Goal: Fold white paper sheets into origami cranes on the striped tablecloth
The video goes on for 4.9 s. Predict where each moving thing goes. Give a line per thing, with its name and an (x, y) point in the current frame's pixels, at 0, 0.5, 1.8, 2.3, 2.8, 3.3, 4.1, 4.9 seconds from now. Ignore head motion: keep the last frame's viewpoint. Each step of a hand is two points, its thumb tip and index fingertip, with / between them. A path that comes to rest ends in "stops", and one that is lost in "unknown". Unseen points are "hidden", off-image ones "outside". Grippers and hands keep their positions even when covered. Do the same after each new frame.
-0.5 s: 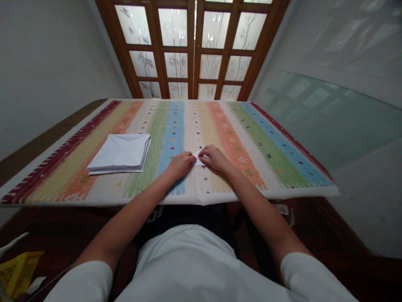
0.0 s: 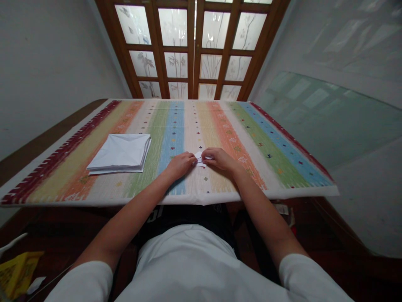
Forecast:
left hand: (192, 163)/(196, 166) (198, 167)/(196, 165) (194, 162)/(197, 153) (196, 165)/(199, 167) (195, 165)/(198, 167) (195, 164)/(198, 165) (192, 162)/(195, 164) (190, 162)/(193, 164)
right hand: (203, 162)/(202, 162) (204, 163)/(201, 163) (205, 160)/(203, 153) (204, 160)/(202, 161) (203, 174)/(204, 169) (204, 165)/(202, 164) stops

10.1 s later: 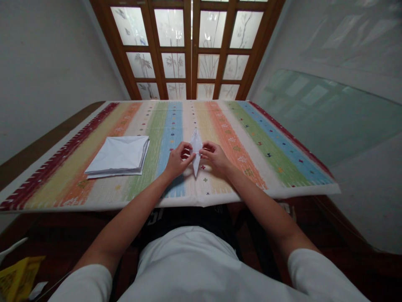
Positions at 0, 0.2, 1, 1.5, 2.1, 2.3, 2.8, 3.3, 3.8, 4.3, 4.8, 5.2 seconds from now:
white origami crane: (197, 154) (196, 154) (195, 156) (195, 154) (195, 156) (196, 157) (194, 151) (193, 154) (192, 148) (193, 146) (192, 150) (193, 150)
right hand: (198, 152)/(200, 150) (198, 151)/(200, 151) (196, 152)/(200, 150) (197, 153)/(197, 150) (193, 155)/(200, 147) (193, 156)/(198, 150) (195, 155)/(191, 151) (195, 160)/(191, 154) (193, 155)/(192, 154) (192, 150)/(196, 148) (192, 155)/(197, 147) (193, 155)/(196, 151)

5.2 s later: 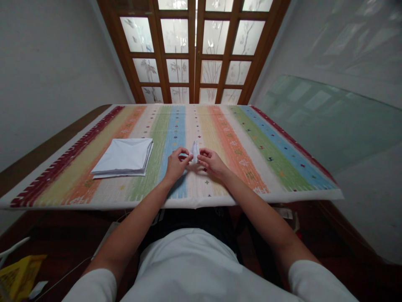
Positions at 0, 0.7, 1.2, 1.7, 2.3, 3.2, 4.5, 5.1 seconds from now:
left hand: (193, 155)/(188, 155) (196, 159)/(196, 158) (194, 157)/(193, 156) (193, 157)/(186, 152) (193, 156)/(194, 156) (198, 160)/(194, 151) (199, 162)/(197, 154) (198, 161)/(197, 157)

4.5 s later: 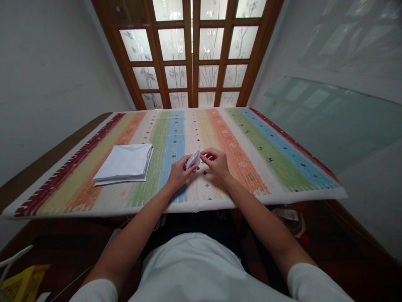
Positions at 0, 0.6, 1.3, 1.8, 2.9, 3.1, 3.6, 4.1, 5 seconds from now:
left hand: (199, 166)/(197, 158) (197, 165)/(197, 160) (194, 164)/(194, 158) (197, 163)/(194, 157) (199, 167)/(196, 161) (194, 165)/(190, 162) (195, 160)/(192, 163) (187, 155)/(186, 160) (185, 160)/(183, 154)

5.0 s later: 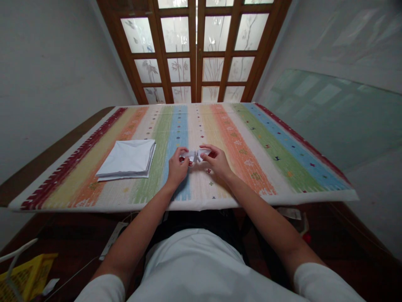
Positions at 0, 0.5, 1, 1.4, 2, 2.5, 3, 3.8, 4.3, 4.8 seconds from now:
white origami crane: (195, 156) (196, 157) (198, 157) (196, 155) (197, 153) (197, 154) (197, 153) (201, 149) (237, 130) hidden
left hand: (188, 157)/(187, 150) (191, 154)/(187, 156) (196, 159)/(194, 156) (197, 160)/(193, 153) (195, 158)/(191, 149) (195, 159)/(191, 149) (190, 152)/(187, 149) (189, 151)/(188, 149) (158, 165)/(154, 165) (140, 158)/(137, 151)
right hand: (199, 155)/(198, 150) (199, 155)/(200, 152) (200, 154)/(200, 151) (198, 157)/(198, 149) (202, 153)/(202, 147) (202, 153)/(202, 148) (205, 149)/(206, 146) (211, 144)/(212, 143) (245, 137)/(244, 134) unknown

